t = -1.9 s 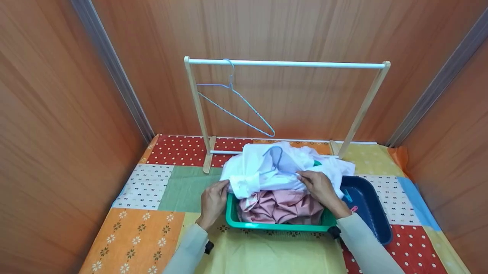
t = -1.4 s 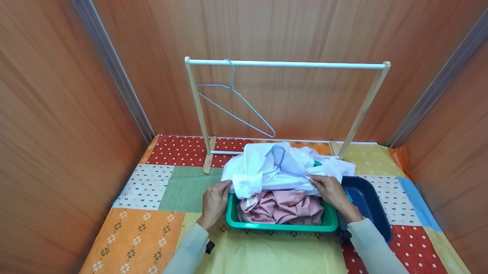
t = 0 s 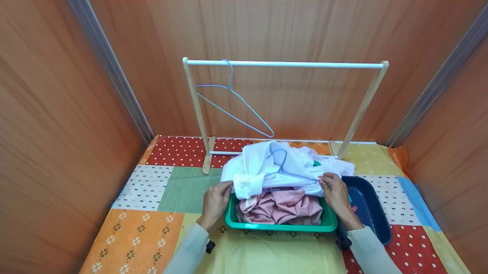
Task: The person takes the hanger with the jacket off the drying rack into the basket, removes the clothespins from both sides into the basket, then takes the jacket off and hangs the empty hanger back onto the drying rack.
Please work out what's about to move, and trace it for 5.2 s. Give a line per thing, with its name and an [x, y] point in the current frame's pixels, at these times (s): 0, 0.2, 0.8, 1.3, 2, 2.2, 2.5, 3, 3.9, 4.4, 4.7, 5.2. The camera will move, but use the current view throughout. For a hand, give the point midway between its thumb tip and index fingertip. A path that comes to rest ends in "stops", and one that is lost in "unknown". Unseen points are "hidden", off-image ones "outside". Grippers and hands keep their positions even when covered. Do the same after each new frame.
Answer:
right hand: [316, 179] [322, 179] [332, 181] [322, 179] [308, 180] [313, 180] [318, 181] [322, 180] [330, 180] [335, 178] stops

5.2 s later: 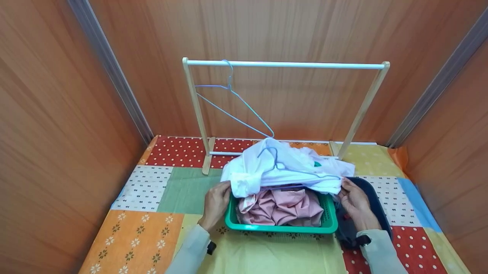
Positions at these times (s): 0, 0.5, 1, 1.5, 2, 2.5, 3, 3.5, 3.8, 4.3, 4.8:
blue wire hanger: [278, 175] [281, 177] [281, 177] [282, 179] [283, 180] [287, 182] [290, 182] [299, 180] [308, 179] [320, 178] [334, 166]
right hand: [338, 179] [325, 182] [330, 178] [324, 182] [323, 185] [332, 184] [335, 184] [347, 183] [358, 182] [373, 183] [389, 181]

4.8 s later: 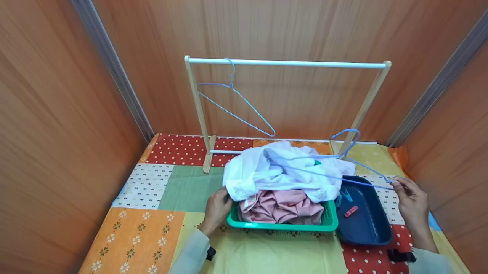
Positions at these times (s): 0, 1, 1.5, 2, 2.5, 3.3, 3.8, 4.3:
blue wire hanger: [335, 165] [360, 144] [355, 140] [353, 137] [351, 136] [345, 122] [340, 105] [336, 97]
right hand: [389, 180] [407, 169] [405, 165] [403, 162] [400, 160] [395, 146] [389, 127] [382, 118]

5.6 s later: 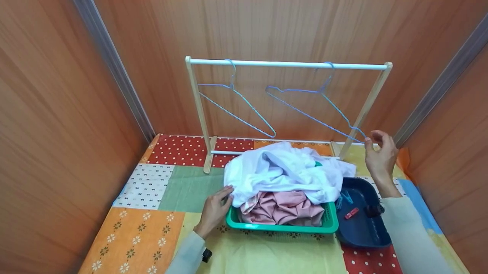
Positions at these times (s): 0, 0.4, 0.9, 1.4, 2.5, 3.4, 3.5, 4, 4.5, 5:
left hand: [230, 193] [230, 193] [228, 190] [222, 184] [227, 175] [230, 177] [225, 174] [227, 171] [225, 160] [246, 161]
right hand: [366, 135] [344, 156] [336, 171] [328, 179] [328, 172] [310, 189] [315, 183] [328, 173] [333, 162] [313, 167]

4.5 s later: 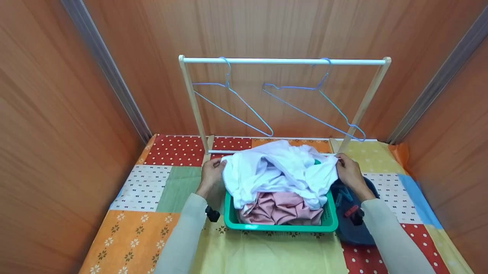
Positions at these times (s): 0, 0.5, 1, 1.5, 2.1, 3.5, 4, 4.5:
white jacket: [279, 171] [281, 172] [282, 174] [283, 175] [281, 175] [282, 181] stops
left hand: [222, 160] [244, 161] [256, 201] [257, 208] [243, 163] [261, 174] [264, 200] [271, 218]
right hand: [332, 159] [311, 166] [291, 189] [292, 194] [313, 164] [297, 170] [277, 202] [280, 217]

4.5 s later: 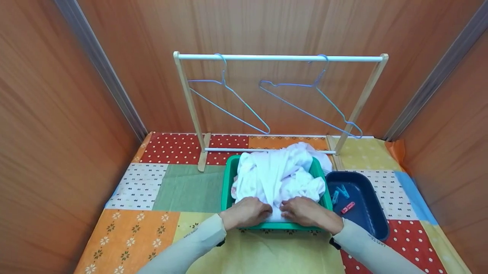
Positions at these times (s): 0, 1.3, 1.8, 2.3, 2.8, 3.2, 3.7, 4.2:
left hand: [268, 216] [251, 168] [254, 164] [249, 162] [251, 159] [251, 168] [258, 196] [251, 172]
right hand: [277, 214] [293, 168] [293, 154] [294, 154] [298, 150] [303, 152] [285, 191] [293, 169]

